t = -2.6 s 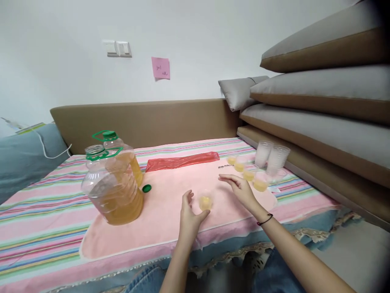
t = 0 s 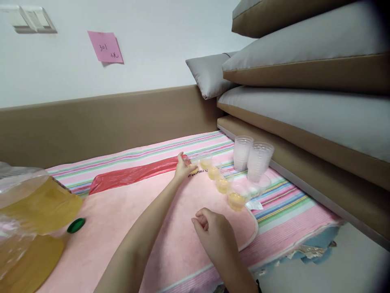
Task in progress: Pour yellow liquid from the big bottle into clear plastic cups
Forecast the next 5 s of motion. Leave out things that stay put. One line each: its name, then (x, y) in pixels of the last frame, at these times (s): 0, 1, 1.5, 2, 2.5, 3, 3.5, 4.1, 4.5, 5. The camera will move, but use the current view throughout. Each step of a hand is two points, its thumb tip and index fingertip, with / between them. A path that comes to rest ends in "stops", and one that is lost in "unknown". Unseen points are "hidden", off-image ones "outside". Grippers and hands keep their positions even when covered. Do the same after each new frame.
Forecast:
clear plastic cup: hidden hidden hidden (266, 170) (161, 225) (161, 239) (162, 248) stops
left hand: (198, 167)/(184, 152) (222, 154)/(217, 144) (268, 194)/(258, 166) (279, 177)/(257, 149) (156, 225)/(140, 193) (151, 264)/(144, 217) (77, 243)/(87, 234) outside outside outside

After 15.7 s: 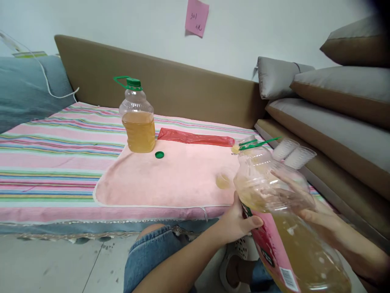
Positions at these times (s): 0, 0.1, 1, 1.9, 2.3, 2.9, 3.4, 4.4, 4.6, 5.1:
big uncapped bottle of yellow liquid: (283, 224) (281, 220) (167, 150) (133, 151) (130, 149) (129, 144) stops
clear plastic cup: (224, 179) (224, 179) (224, 179) (224, 179) (224, 179) (224, 179) (224, 179) (238, 168) (244, 161) (244, 150)
left hand: (263, 219)/(254, 188) (261, 227)/(249, 186) (133, 169)/(130, 163) (145, 180)/(137, 171) (159, 176)/(151, 165) (186, 175)/(180, 161) (223, 190)/(215, 173) (242, 169)/(233, 153) (248, 162)/(239, 147) (246, 153)/(240, 141)
right hand: (294, 206)/(278, 178) (295, 213)/(279, 180) (160, 165)/(183, 130) (124, 160)/(151, 133) (126, 158)/(149, 130) (219, 139)/(239, 115) (238, 178)/(235, 175) (247, 175)/(243, 174) (251, 177)/(247, 174) (246, 178)/(245, 175)

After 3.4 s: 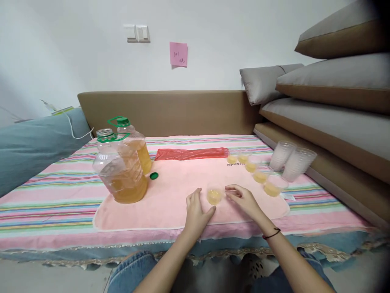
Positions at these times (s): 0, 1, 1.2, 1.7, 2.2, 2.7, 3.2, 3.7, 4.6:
clear plastic cup: (214, 195) (227, 182) (236, 173) (238, 160) (240, 161) stops
left hand: (212, 208)/(204, 190) (232, 183)/(220, 168) (240, 174)/(229, 160) (242, 163)/(233, 152) (243, 163)/(233, 153) (244, 164)/(233, 154) (241, 166)/(229, 152) (277, 151)/(276, 148) (304, 150)/(304, 146)
right hand: (228, 193)/(226, 190) (239, 189)/(234, 188) (244, 190)/(241, 188) (241, 192)/(241, 188) (240, 192)/(240, 187) (241, 192)/(241, 188) (241, 193)/(241, 188) (304, 166)/(296, 168) (329, 172)/(324, 173)

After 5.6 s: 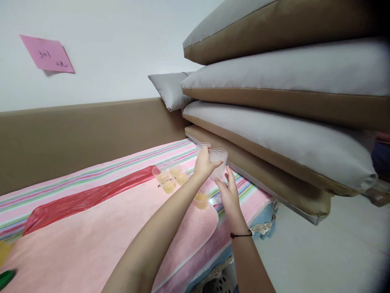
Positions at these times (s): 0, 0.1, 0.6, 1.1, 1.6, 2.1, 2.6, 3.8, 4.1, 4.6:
clear plastic cup: (218, 158) (220, 159) (223, 160) (219, 159) (218, 158) (206, 141) (155, 188) (116, 282) (120, 277) (117, 282)
stack of clear plastic cups: (218, 167) (219, 167) (221, 169) (218, 169) (217, 169) (215, 165) (216, 168) (216, 175) stops
left hand: (222, 162)/(213, 150) (223, 163)/(214, 149) (228, 167)/(218, 149) (227, 166)/(216, 153) (225, 162)/(215, 150) (214, 143)/(201, 136) (156, 194)/(147, 177) outside/(70, 291) outside outside
right hand: (217, 178)/(227, 165) (217, 177)/(228, 165) (222, 177)/(234, 162) (218, 177)/(227, 162) (216, 178)/(225, 161) (215, 178)/(225, 164) (211, 183)/(222, 164) (130, 292)/(134, 242) (121, 292)/(131, 236) (127, 290)/(145, 223)

